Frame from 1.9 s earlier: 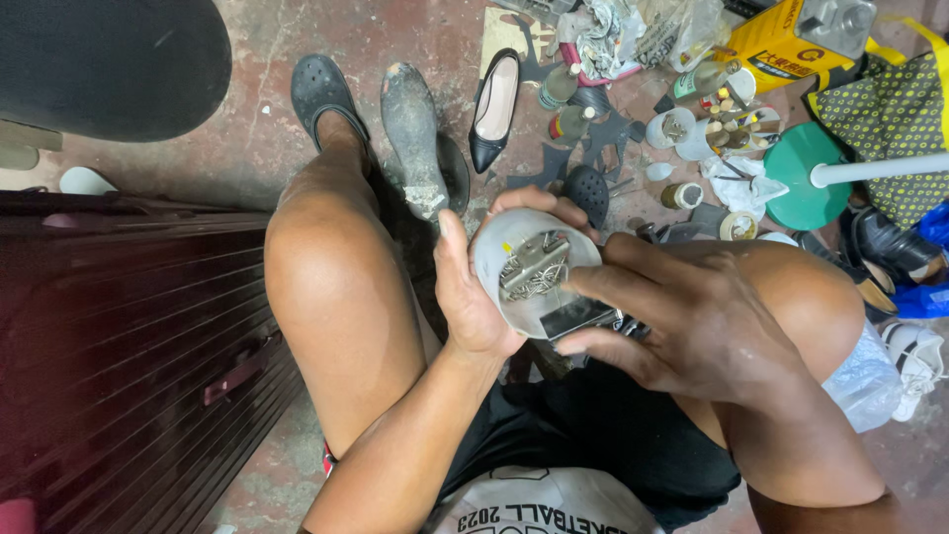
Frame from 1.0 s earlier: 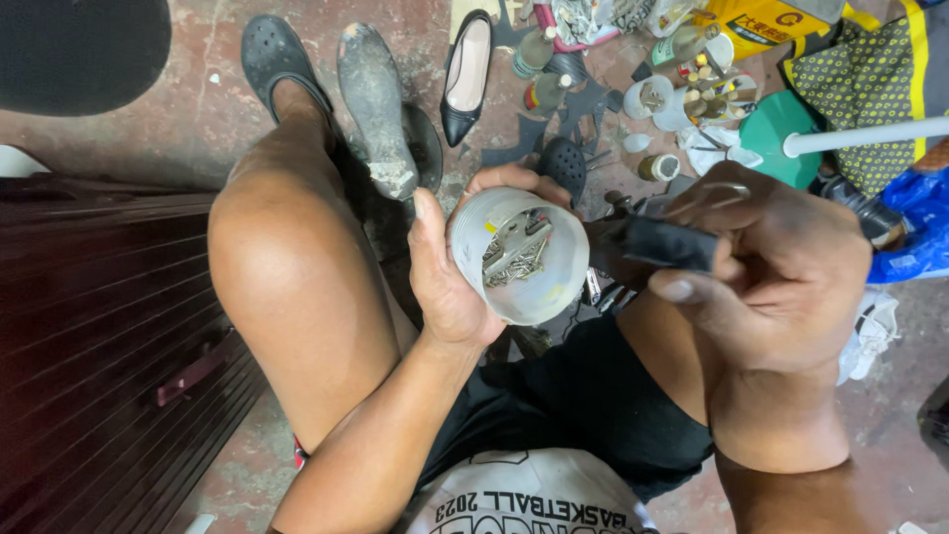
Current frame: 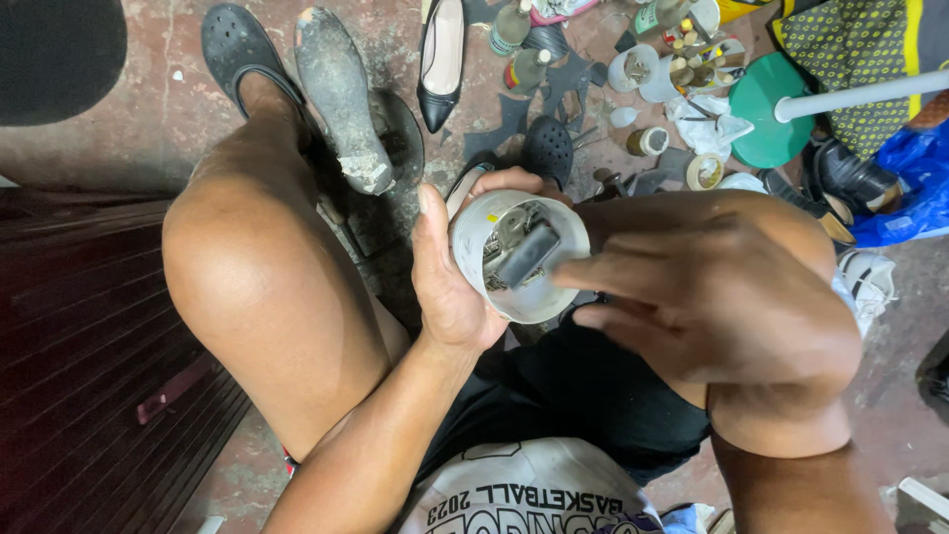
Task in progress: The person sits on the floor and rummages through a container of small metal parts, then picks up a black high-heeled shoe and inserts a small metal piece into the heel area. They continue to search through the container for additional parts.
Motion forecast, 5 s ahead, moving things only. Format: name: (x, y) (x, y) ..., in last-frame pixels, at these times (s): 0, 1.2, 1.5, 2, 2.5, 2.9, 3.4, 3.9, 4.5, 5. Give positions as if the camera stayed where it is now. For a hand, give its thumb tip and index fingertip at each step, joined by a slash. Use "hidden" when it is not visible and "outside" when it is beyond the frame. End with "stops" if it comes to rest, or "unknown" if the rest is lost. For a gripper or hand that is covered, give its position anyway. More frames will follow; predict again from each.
flat black rectangular piece: (526, 254) (519, 233) (525, 239) (522, 229) (513, 240) (506, 248) (499, 248) (506, 270) (525, 291) (531, 295)
metal bulldog clip: (509, 233) (503, 254) (496, 265) (505, 254) (500, 241) (506, 217) (506, 223) (506, 228) (511, 254) (519, 268)
right hand: (589, 324)/(566, 265) (587, 310)/(545, 216) (591, 320)/(553, 222) (589, 329)/(545, 262) (574, 313)/(545, 245) (582, 305)/(536, 241) (570, 301)/(531, 225) (589, 282)/(550, 232) (572, 306)/(555, 240) (558, 336)/(531, 293)

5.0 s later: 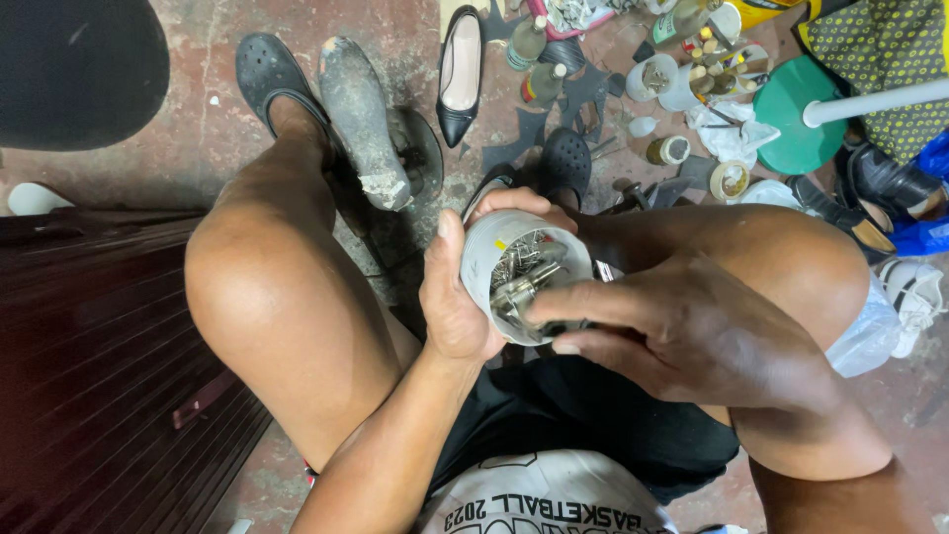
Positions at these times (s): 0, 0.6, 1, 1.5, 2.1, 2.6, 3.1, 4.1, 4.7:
translucent plastic container of nails: (525, 276) (526, 283) (522, 283) (517, 307) (514, 298) (526, 276) (508, 267) (505, 268) (520, 264)
flat black rectangular piece: (538, 314) (545, 319) (550, 323) (648, 213) (552, 232) (542, 212) hidden hidden hidden
metal bulldog clip: (526, 288) (524, 298) (552, 295) (666, 175) (564, 211) (548, 193) (542, 189) (536, 183) (534, 182)
thin wooden stick: hidden hidden hidden hidden hidden hidden (773, 260) (667, 233) (591, 263)
left hand: (432, 208)/(536, 216) (437, 224)/(539, 222) (430, 219)/(537, 223) (450, 233)/(545, 173) (455, 226)/(547, 197) (463, 211)/(535, 194) (440, 208)/(523, 178) (438, 206)/(517, 176) (456, 211)/(515, 172)
right hand: (564, 354)/(538, 312) (558, 353)/(560, 309) (580, 329)/(597, 308) (722, 190)/(736, 187) (578, 246)/(591, 230) (581, 221)/(587, 197) outside/(781, 236) (676, 237)/(704, 227) (542, 254)/(549, 232)

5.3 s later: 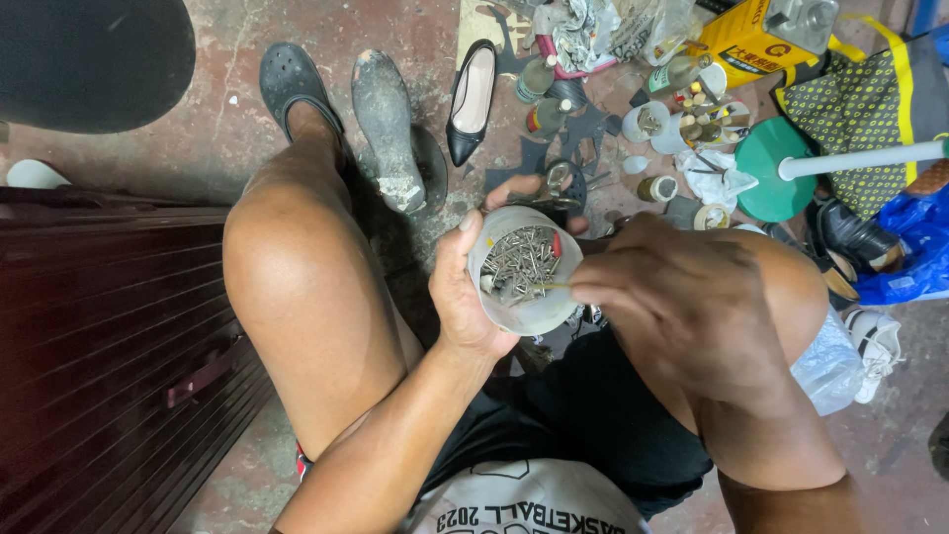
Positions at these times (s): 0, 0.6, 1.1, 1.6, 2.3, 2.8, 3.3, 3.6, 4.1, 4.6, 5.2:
thin wooden stick: (555, 286) (552, 275) (553, 264) (538, 285) (569, 278) (550, 254) (538, 257) (531, 259) (534, 289) (526, 309) (536, 294)
left hand: (466, 213)/(533, 182) (467, 218)/(536, 183) (471, 217)/(538, 187) (482, 222)/(546, 197) (469, 218)/(532, 186) (474, 217)/(540, 193) (466, 215)/(535, 188) (463, 216)/(536, 193) (467, 219)/(536, 194) stops
right hand: (576, 297)/(580, 280) (574, 300)/(576, 275) (575, 298)/(586, 263) (563, 298)/(574, 286) (586, 290)/(603, 274) (564, 287)/(572, 261) (535, 339)/(528, 307) (549, 301)/(558, 272) (551, 328)/(551, 298) (543, 351)/(542, 315) (554, 317)/(562, 289)

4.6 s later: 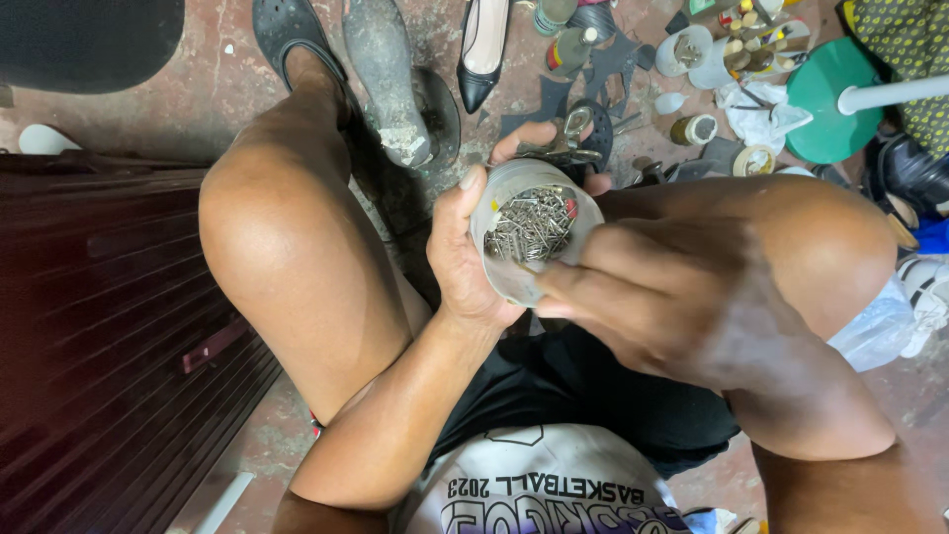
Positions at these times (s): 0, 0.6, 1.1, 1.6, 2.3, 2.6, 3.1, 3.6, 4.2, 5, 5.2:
metal bulldog clip: (565, 145) (566, 148) (575, 148) (573, 146) (576, 146) (573, 148) (566, 147) (558, 142) (553, 132) (546, 128) (542, 125)
thin wooden stick: (528, 268) (538, 252) (534, 258) (527, 259) (544, 266) (564, 239) (586, 211) (597, 225) (607, 236) (596, 222) (574, 224)
left hand: (466, 171)/(546, 140) (464, 171)/(543, 146) (476, 175)/(551, 149) (476, 178)/(552, 148) (477, 180)/(551, 152) (473, 183)/(549, 147) (462, 171)/(538, 142) (462, 182)/(535, 144) (467, 188)/(528, 132) (460, 177)/(520, 126) (455, 173)/(516, 123)
right hand: (547, 314)/(545, 274) (559, 277)/(566, 245) (558, 283)/(557, 255) (548, 291)/(548, 254) (570, 287)/(576, 262) (586, 275)/(603, 240) (596, 242)/(605, 211) (582, 271)/(607, 221) (579, 366)/(543, 259) (548, 344)/(507, 244) (548, 344)/(509, 255)

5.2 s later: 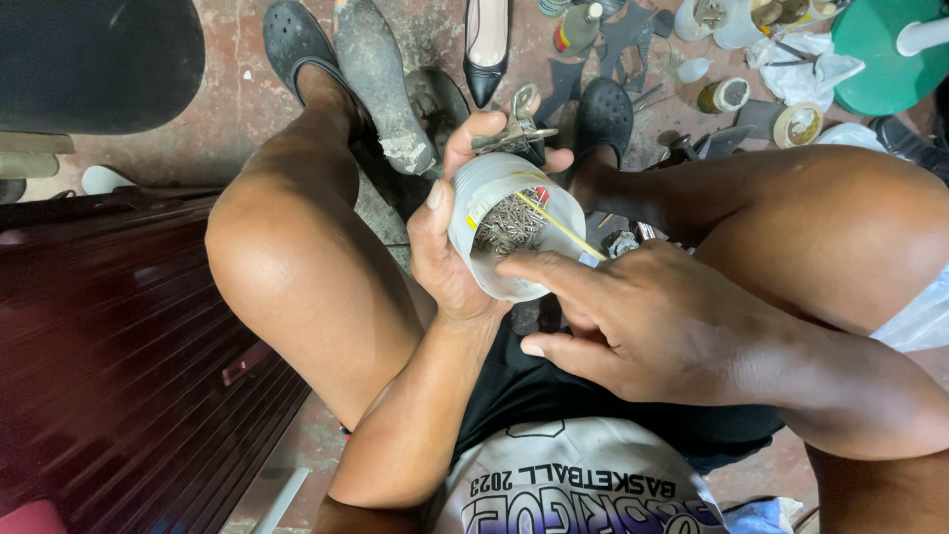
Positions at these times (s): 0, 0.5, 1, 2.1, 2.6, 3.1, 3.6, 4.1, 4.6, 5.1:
translucent plastic container of nails: (517, 227) (516, 227) (516, 225) (521, 228) (522, 228) (504, 215) (492, 207) (477, 198) (466, 199) (462, 200)
metal bulldog clip: (517, 129) (516, 127) (516, 127) (520, 134) (517, 137) (504, 129) (496, 120) (487, 115) stops
thin wooden stick: (560, 225) (560, 229) (556, 224) (568, 221) (563, 223) (522, 194) (510, 186) (497, 175) (486, 177) (483, 179)
small metal screw: hidden hidden hidden hidden hidden hidden (556, 271) (600, 244) (589, 238) (578, 257)
left hand: (432, 187)/(494, 128) (433, 191)/(491, 125) (433, 187)/(494, 125) (442, 190)/(501, 127) (447, 198)/(498, 130) (425, 174)/(490, 117) (412, 167)/(477, 111) (399, 163)/(463, 113) (393, 167)/(462, 118) (387, 168)/(457, 119)
right hand: (541, 349)/(498, 262) (537, 337)/(492, 239) (536, 334)/(504, 243) (551, 299)/(526, 257) (549, 288)/(527, 260) (551, 304)/(512, 261) (569, 272)/(550, 260) (616, 238)/(586, 246) (621, 236)/(591, 236) (606, 263)/(581, 245)

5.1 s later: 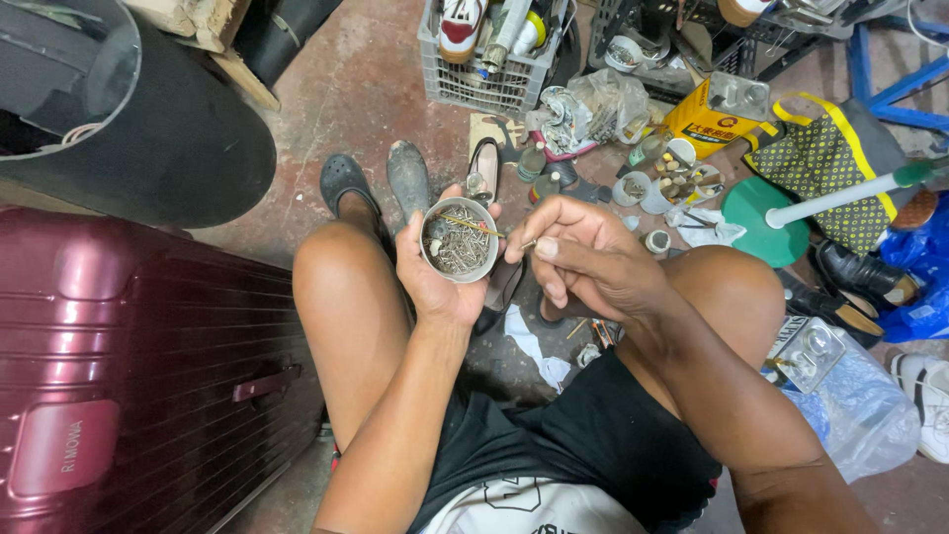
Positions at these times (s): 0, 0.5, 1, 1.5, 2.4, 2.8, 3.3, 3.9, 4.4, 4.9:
translucent plastic container of nails: (458, 240) (459, 237) (459, 238) (460, 238) (457, 235) (457, 231) (456, 234) (521, 255) (525, 221) (529, 253)
metal bulldog clip: (476, 190) (475, 187) (476, 187) (477, 187) (473, 185) (475, 183) (473, 185) (545, 207) (552, 203) (557, 243)
thin wooden stick: (473, 227) (471, 224) (471, 224) (472, 225) (472, 223) (467, 217) (467, 221) (537, 253) (537, 225) (539, 255)
small metal screw: (529, 245) (522, 264) (522, 270) (521, 267) (555, 249) (576, 245) (601, 239) hidden hidden hidden
left hand: (411, 214)/(459, 189) (411, 212)/(459, 186) (411, 213)/(458, 185) (413, 213)/(460, 185) (411, 209)/(459, 184) (411, 205)/(457, 183) (407, 210)/(455, 185) (482, 214)/(534, 200) (505, 188)/(542, 189) (519, 226)/(549, 235)
right hand: (545, 244)/(532, 241) (531, 272)/(524, 245) (533, 276)/(528, 247) (529, 274)/(516, 250) (566, 246)/(560, 244) (584, 243)/(571, 247) (618, 234)/(608, 233) (833, 291)/(821, 300) (712, 292)/(719, 296) (670, 255)/(650, 260)

